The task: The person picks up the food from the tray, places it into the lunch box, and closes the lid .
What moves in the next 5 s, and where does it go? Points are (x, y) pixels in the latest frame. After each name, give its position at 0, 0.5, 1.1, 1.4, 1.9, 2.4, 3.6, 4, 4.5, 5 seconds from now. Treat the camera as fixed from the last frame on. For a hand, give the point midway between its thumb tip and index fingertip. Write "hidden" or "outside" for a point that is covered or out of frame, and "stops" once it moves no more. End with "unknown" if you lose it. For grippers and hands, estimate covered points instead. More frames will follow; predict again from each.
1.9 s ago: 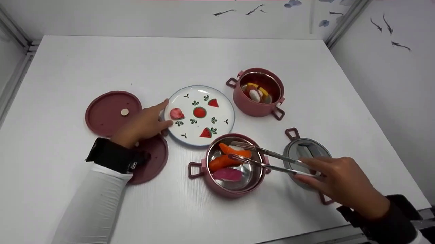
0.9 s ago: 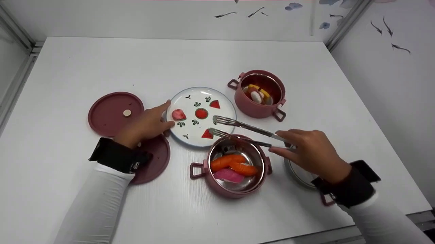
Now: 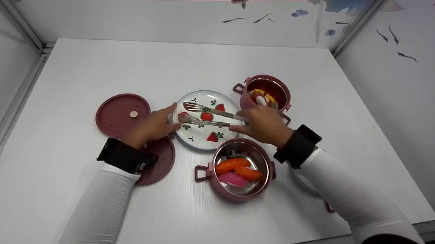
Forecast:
metal tongs: (221, 119) (221, 120) (254, 135) (278, 156) (297, 172) (297, 153) (317, 105) stops
small pink meat piece: (184, 117) (184, 117) (211, 123) (230, 140) (249, 150) (248, 156) stops
maroon inner lid: (152, 161) (152, 161) (152, 161) (152, 161) (152, 161) (152, 161) (152, 161) (152, 161) (152, 161) (152, 143)
left hand: (183, 114) (182, 114) (182, 115) (181, 115) (182, 115) (182, 115) (182, 114) (178, 108) (130, 146) (129, 133)
right hand: (236, 126) (235, 128) (270, 144) (294, 165) (315, 184) (316, 166) (323, 118) stops

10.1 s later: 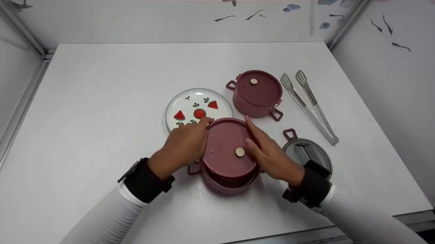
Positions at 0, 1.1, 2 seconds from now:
maroon inner lid: (230, 148) (232, 162) (231, 163)
left hand: (214, 128) (231, 137) (230, 137)
right hand: (248, 129) (237, 138) (234, 142)

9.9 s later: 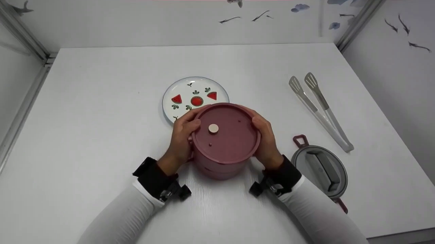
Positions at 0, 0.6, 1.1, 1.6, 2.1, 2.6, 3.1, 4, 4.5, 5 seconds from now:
gray lid with handle and clasps: (319, 172) (319, 172) (319, 172) (319, 172) (319, 172) (285, 123) (215, 133) (213, 133) (215, 133) (220, 133)
left hand: (208, 115) (209, 114) (208, 114) (208, 114) (209, 113) (207, 114) (208, 115) (208, 116) (187, 97) (216, 101)
right hand: (247, 114) (248, 112) (248, 111) (308, 142) (320, 160) (291, 107) (219, 118) (215, 123) (216, 121) (222, 111)

